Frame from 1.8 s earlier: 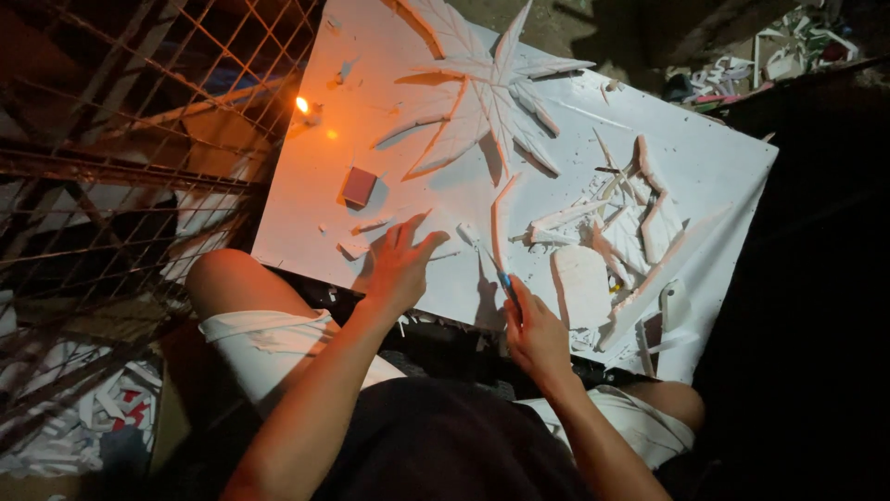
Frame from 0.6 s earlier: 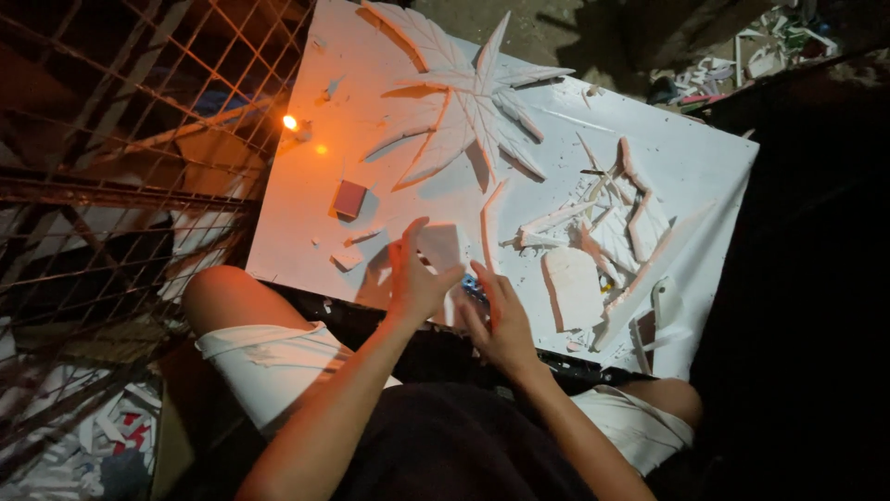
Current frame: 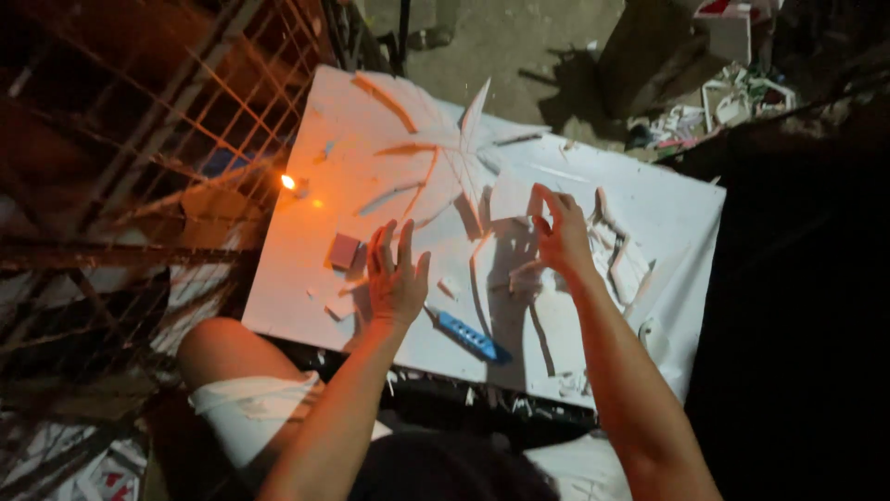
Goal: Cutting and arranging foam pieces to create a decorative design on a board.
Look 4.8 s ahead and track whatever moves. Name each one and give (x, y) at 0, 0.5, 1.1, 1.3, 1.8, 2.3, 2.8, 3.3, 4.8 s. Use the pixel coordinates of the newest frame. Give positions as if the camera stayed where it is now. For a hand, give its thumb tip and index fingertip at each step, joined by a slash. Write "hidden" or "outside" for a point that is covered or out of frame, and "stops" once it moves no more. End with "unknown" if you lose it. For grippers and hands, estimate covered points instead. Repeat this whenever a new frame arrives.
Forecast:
triangular white foam piece: (512, 198) (499, 169) (499, 164) (498, 162) (499, 162) (502, 168) stops
left hand: (429, 249)/(411, 221) (411, 235)/(410, 213) (407, 241)/(413, 217) (406, 243)/(414, 218) (404, 241)/(410, 215) (403, 243)/(407, 218) (413, 243)/(413, 216) (407, 261)/(408, 224) (411, 246)/(410, 222)
right hand: (534, 221)/(535, 187) (527, 182)/(521, 159) (525, 178)/(521, 149) (523, 174)/(519, 147) (522, 184)/(529, 139) (579, 189)/(587, 162) (574, 189)/(575, 168) (572, 191)/(572, 167) (551, 162)/(546, 179)

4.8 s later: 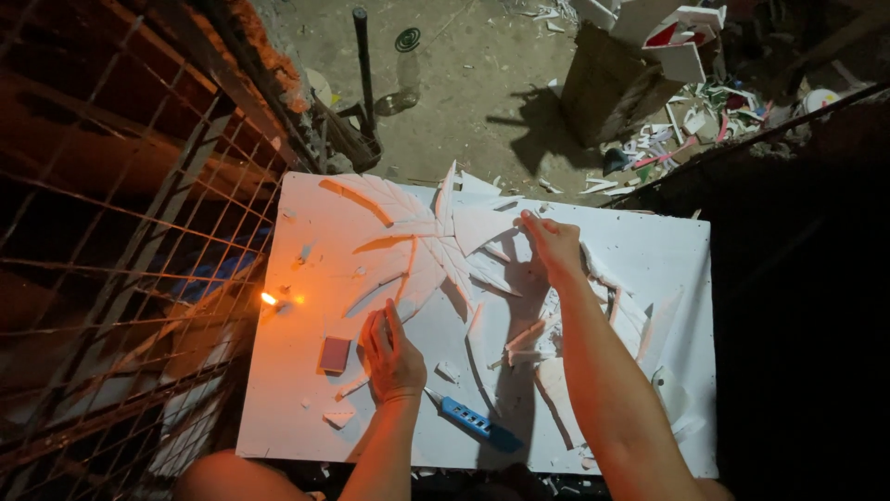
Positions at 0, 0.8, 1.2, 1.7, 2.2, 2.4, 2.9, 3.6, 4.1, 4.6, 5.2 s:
blue utility knife: (470, 419) (470, 419) (470, 419) (463, 411) (465, 362) (486, 383) (517, 409) (470, 388) (466, 388) (481, 432) (493, 382)
triangular white foam piece: (480, 227) (502, 249) (475, 320) (389, 391) (413, 397) (419, 380) (435, 375) (445, 365) (440, 361) (440, 362) (456, 392)
long curved foam strip: (474, 347) (474, 347) (474, 347) (474, 347) (474, 347) (474, 347) (491, 361) (550, 352) stops
left hand: (396, 324)/(391, 299) (389, 325)/(390, 296) (406, 349)/(400, 323) (392, 409)/(368, 380) (409, 414)/(406, 374) (410, 389)/(414, 354) (446, 390)/(435, 367) (444, 382)/(440, 356) (443, 380)/(439, 353) (445, 380)/(440, 355) (448, 415)/(461, 396)
right hand: (526, 211)/(524, 227) (534, 240)/(546, 244) (528, 329)/(523, 337) (468, 434)/(470, 406) (460, 378)/(466, 361) (474, 396)/(485, 384) (508, 423)/(517, 404) (471, 412)/(471, 380) (465, 408)/(465, 376) (481, 456)/(479, 422) (467, 398)/(483, 380)

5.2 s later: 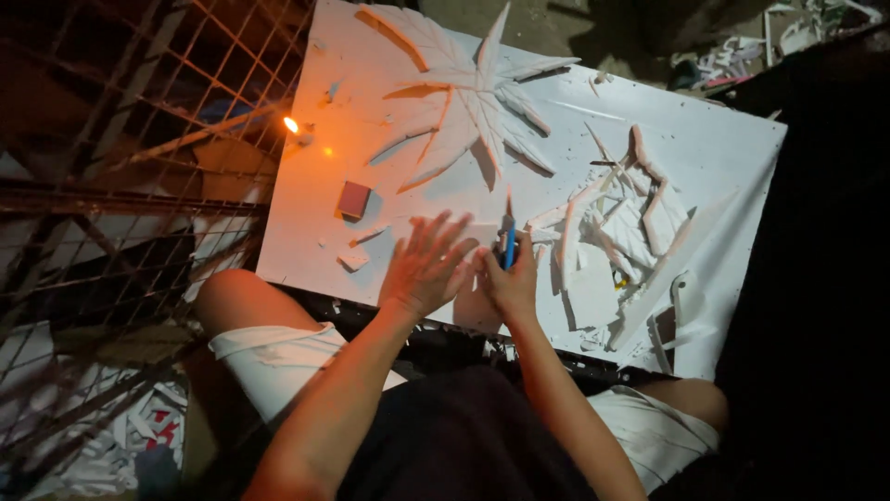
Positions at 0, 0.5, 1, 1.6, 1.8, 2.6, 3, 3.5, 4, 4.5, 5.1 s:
blue utility knife: (508, 241) (510, 257) (469, 225) (460, 218) (461, 217) (459, 217) (456, 211) (474, 223) stops
triangular white foam piece: (470, 239) (456, 229) (450, 199) (452, 195) (451, 195) (448, 195) (447, 194) (447, 192) (449, 192) stops
left hand: (459, 258)/(475, 237) (455, 237)/(444, 227) (443, 206)/(432, 185) (437, 199)/(432, 188) (438, 194)/(432, 186) (442, 195)/(434, 194) (440, 198)/(434, 194) (436, 201)/(430, 197) (440, 198)/(432, 197) (440, 200)/(434, 194) (444, 207)/(440, 197)
right hand: (479, 250)/(498, 237) (485, 263)/(498, 254) (473, 253)/(475, 208) (465, 247)/(465, 206) (468, 249)/(468, 207) (468, 248)/(464, 209) (465, 241)/(460, 202) (480, 256)/(484, 212) (473, 249)/(476, 218) stops

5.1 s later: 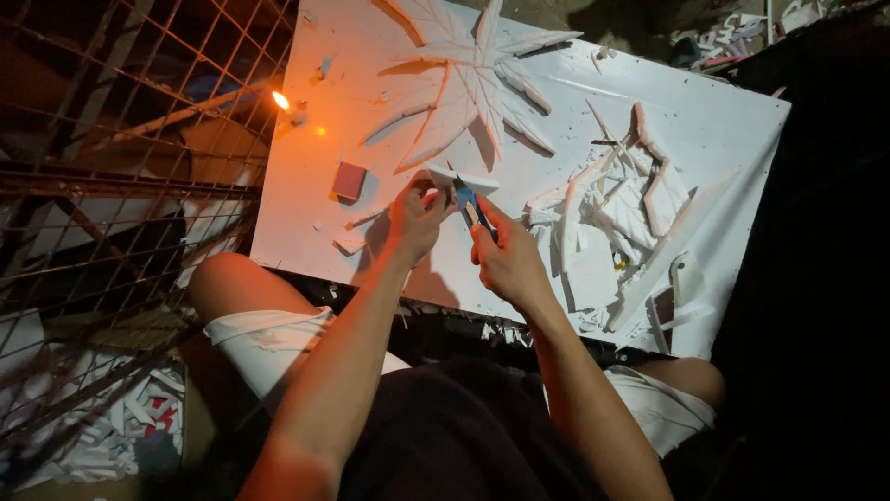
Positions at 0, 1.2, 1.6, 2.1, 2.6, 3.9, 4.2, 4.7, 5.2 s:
blue utility knife: (469, 206) (524, 202) (502, 234) (478, 208) (478, 207) (488, 213) (489, 214) (493, 212) (506, 242)
triangular white foam piece: (456, 181) (446, 182) (449, 181) (450, 180) (452, 180) (451, 182) (452, 184) (455, 182) (462, 200)
left hand: (444, 194)/(441, 184) (451, 188)/(439, 179) (454, 186)/(443, 176) (453, 187)/(439, 176) (456, 185)/(440, 178) (457, 186)/(441, 178) (457, 189)/(442, 179) (455, 195)/(444, 185) (462, 202)/(448, 190)
right hand: (480, 227)/(477, 201) (516, 251)/(529, 203) (497, 268)/(509, 223) (487, 246)/(488, 205) (490, 244)/(488, 205) (496, 243)/(495, 212) (501, 240)/(494, 213) (505, 238)/(499, 209) (510, 271)/(515, 238)

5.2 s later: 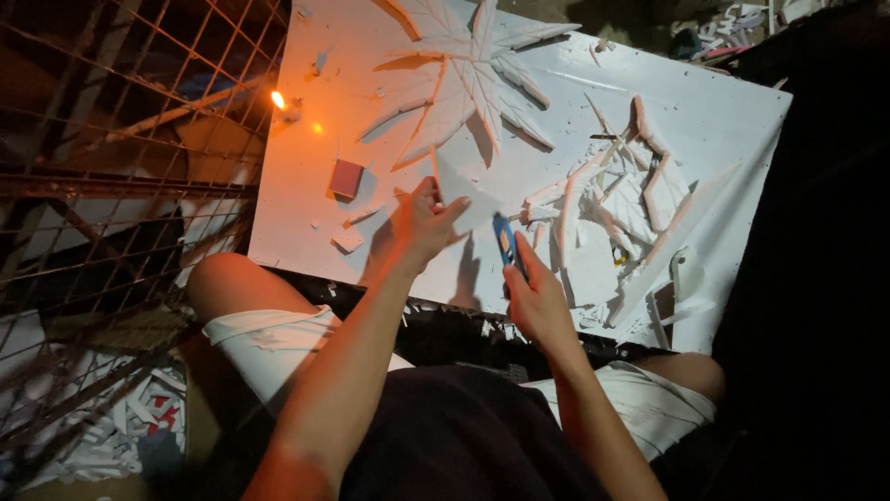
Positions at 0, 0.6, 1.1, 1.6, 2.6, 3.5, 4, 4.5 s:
blue utility knife: (505, 241) (525, 243) (491, 219) (486, 216) (478, 209) (486, 213) (475, 210) (471, 207)
left hand: (460, 201)/(446, 189) (442, 206)/(438, 178) (438, 195)/(447, 171) (438, 192)/(445, 168) (437, 193)/(446, 173) (436, 194)/(448, 175) (449, 186)/(443, 175) (438, 202)/(451, 179)
right hand: (508, 269)/(514, 237) (530, 269)/(528, 239) (500, 243)/(497, 219) (497, 242)/(493, 216) (489, 231)/(482, 209) (492, 248)/(493, 208) (484, 251)/(484, 209) (478, 244)/(479, 203)

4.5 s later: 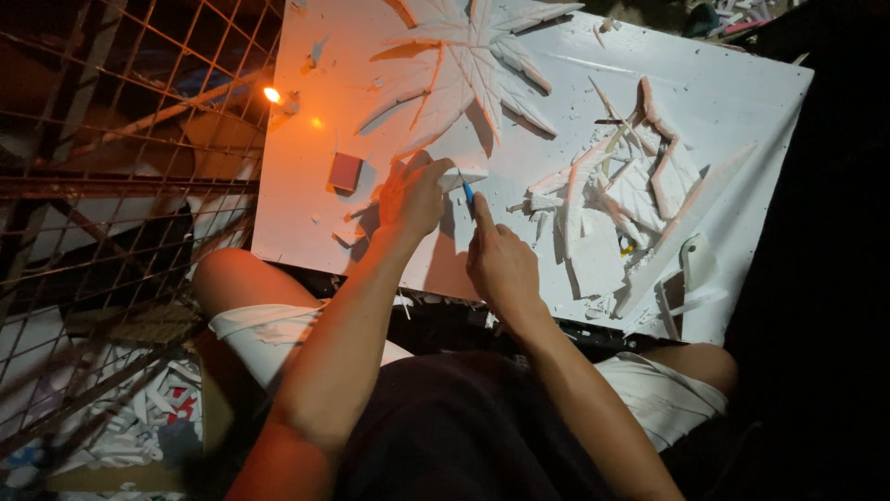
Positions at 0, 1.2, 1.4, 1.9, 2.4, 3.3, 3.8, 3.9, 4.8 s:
blue utility knife: (470, 199) (500, 204) (480, 202) (474, 201) (470, 200) (471, 206) (462, 196) (461, 196) (455, 189)
left hand: (438, 193)/(451, 170) (427, 179)/(425, 161) (430, 179)/(428, 161) (434, 174)/(433, 155) (435, 174)/(433, 159) stops
right hand: (478, 237)/(478, 195) (506, 233)/(508, 201) (487, 231)/(487, 199) (480, 228)/(481, 197) (478, 230)/(477, 198) (478, 239)/(483, 199) (471, 241)/(472, 196) (470, 242)/(471, 195) (465, 239)/(467, 188)

